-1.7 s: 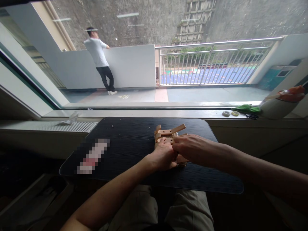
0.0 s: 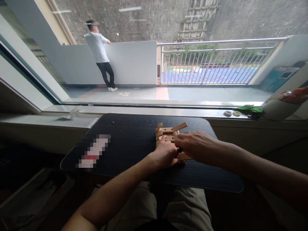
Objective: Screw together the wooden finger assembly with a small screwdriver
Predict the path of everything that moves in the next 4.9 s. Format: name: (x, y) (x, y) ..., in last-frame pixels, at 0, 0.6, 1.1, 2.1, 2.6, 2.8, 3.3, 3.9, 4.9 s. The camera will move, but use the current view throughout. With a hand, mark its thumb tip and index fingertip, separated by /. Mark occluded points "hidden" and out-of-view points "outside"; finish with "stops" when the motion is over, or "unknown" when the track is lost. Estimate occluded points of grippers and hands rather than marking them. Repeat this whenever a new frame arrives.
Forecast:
left hand: (181, 159)/(176, 155) (181, 157)/(178, 154) (181, 156)/(178, 152) (181, 159)/(178, 154) (183, 159)/(179, 152) (182, 158)/(180, 151) (182, 159)/(181, 149) (181, 158)/(180, 151) (164, 161)/(163, 148)

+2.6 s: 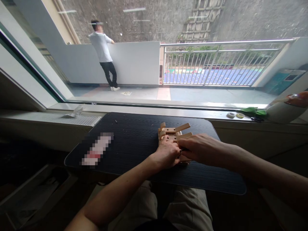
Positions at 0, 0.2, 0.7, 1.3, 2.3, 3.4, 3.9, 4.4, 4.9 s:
left hand: (186, 160)/(182, 152) (185, 158)/(183, 152) (185, 159)/(183, 150) (184, 159)/(183, 151) (167, 161)/(167, 148) (166, 160)/(165, 150) stops
right hand: (183, 152)/(183, 153) (187, 151)/(183, 152) (186, 149)/(183, 150) (187, 150)/(185, 151) (186, 146)/(184, 149) (188, 145)/(183, 146) (185, 147)/(182, 147) (187, 150)/(183, 150) (190, 150)/(186, 152)

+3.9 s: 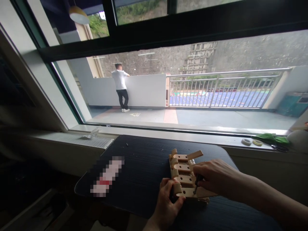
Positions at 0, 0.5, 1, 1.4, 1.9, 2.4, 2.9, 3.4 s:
right hand: (203, 180)/(199, 180) (205, 184)/(201, 184) (209, 185)/(204, 186) (203, 185)/(201, 187) (201, 180)/(197, 184) (205, 180)/(197, 181) (206, 184)/(200, 183) (207, 180)/(201, 181)

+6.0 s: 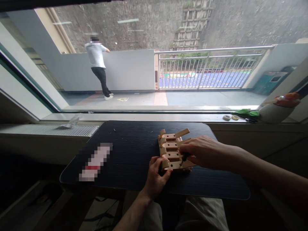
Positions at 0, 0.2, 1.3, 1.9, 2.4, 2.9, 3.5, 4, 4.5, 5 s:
right hand: (191, 155)/(187, 158) (188, 156)/(187, 158) (189, 155)/(187, 158) (190, 157)/(188, 159) (189, 157)/(188, 161) (193, 157)/(189, 161) (192, 156)/(189, 161) (193, 155)/(187, 160) (191, 153)/(180, 155) (192, 154)/(181, 154)

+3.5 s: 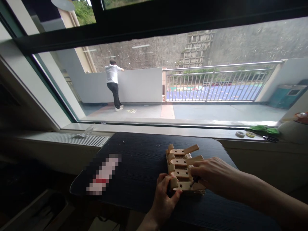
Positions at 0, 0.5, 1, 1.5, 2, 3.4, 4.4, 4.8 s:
right hand: (203, 177)/(200, 182) (205, 175)/(198, 180) (203, 173)/(190, 174) (203, 173)/(191, 172) (198, 173)/(195, 177) (202, 173)/(192, 175) (199, 176)/(193, 177) (198, 173)/(197, 178)

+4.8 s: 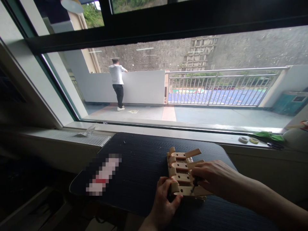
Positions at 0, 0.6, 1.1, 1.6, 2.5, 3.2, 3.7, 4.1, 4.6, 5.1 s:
left hand: (178, 195)/(177, 182) (178, 195)/(177, 183) (178, 195)/(178, 183) (179, 194)/(177, 183) (178, 195)/(177, 184) (178, 195)/(177, 183) (179, 195)/(177, 183) (179, 194)/(177, 183) (198, 206)/(200, 194) (197, 197)/(195, 194)
right hand: (201, 179)/(199, 184) (201, 179)/(198, 184) (202, 179)/(198, 184) (205, 179)/(195, 181) (203, 183)/(199, 184) (204, 183)/(195, 182) (201, 184)/(202, 189) (203, 183)/(199, 186) (201, 184)/(201, 189) (200, 187)/(202, 192)

